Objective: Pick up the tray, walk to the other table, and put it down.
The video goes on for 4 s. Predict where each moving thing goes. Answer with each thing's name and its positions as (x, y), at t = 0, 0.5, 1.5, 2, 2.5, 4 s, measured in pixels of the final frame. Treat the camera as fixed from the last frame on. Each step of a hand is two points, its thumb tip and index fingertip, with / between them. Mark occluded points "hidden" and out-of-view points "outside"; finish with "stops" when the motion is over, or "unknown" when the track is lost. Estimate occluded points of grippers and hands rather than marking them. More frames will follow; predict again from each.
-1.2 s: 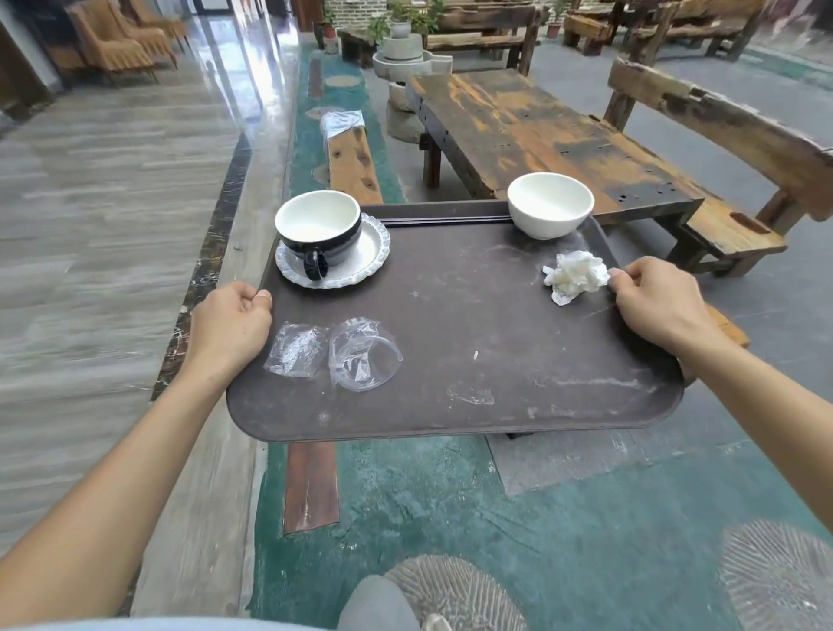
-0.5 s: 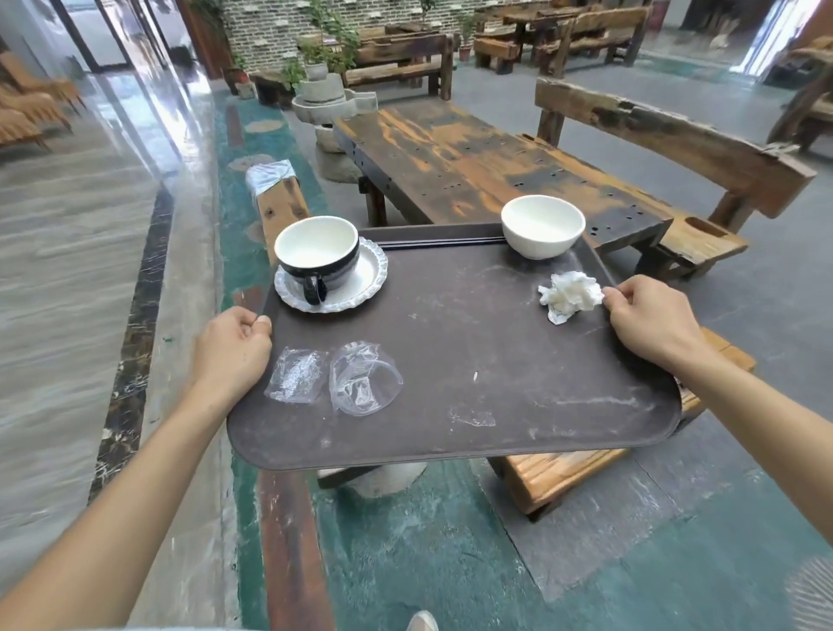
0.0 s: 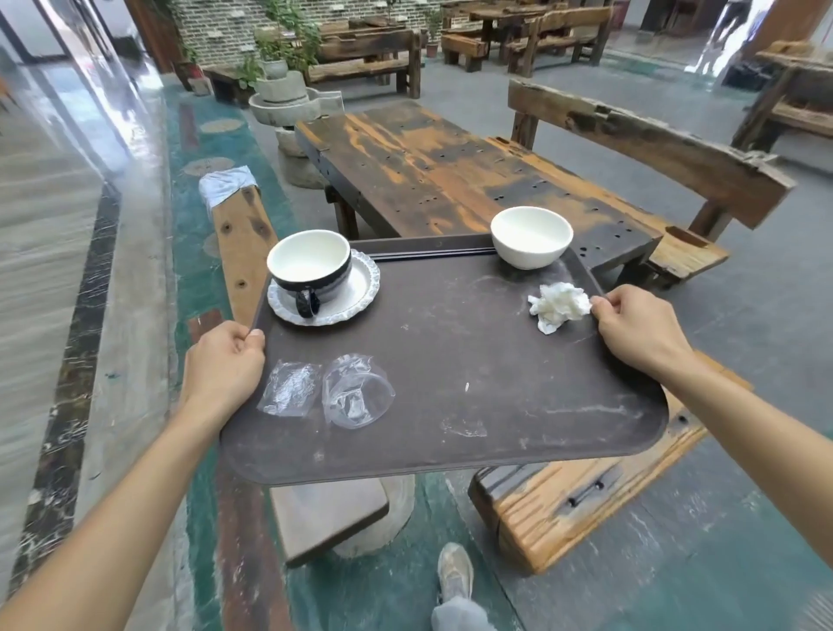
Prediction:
brown plastic serving tray: (440, 354) (449, 258) (422, 171) (451, 169) (479, 181) (485, 232)
left hand: (256, 329)/(260, 346) (310, 241)/(313, 255) (334, 145)/(335, 155) (381, 143)/(380, 151) (425, 155)/(423, 161) (454, 205)/(451, 208)
right hand: (595, 295)/(600, 318) (565, 211)/(572, 232) (513, 154)/(515, 169) (530, 162)/(531, 175) (548, 193)/(548, 202) (533, 256)/(527, 262)

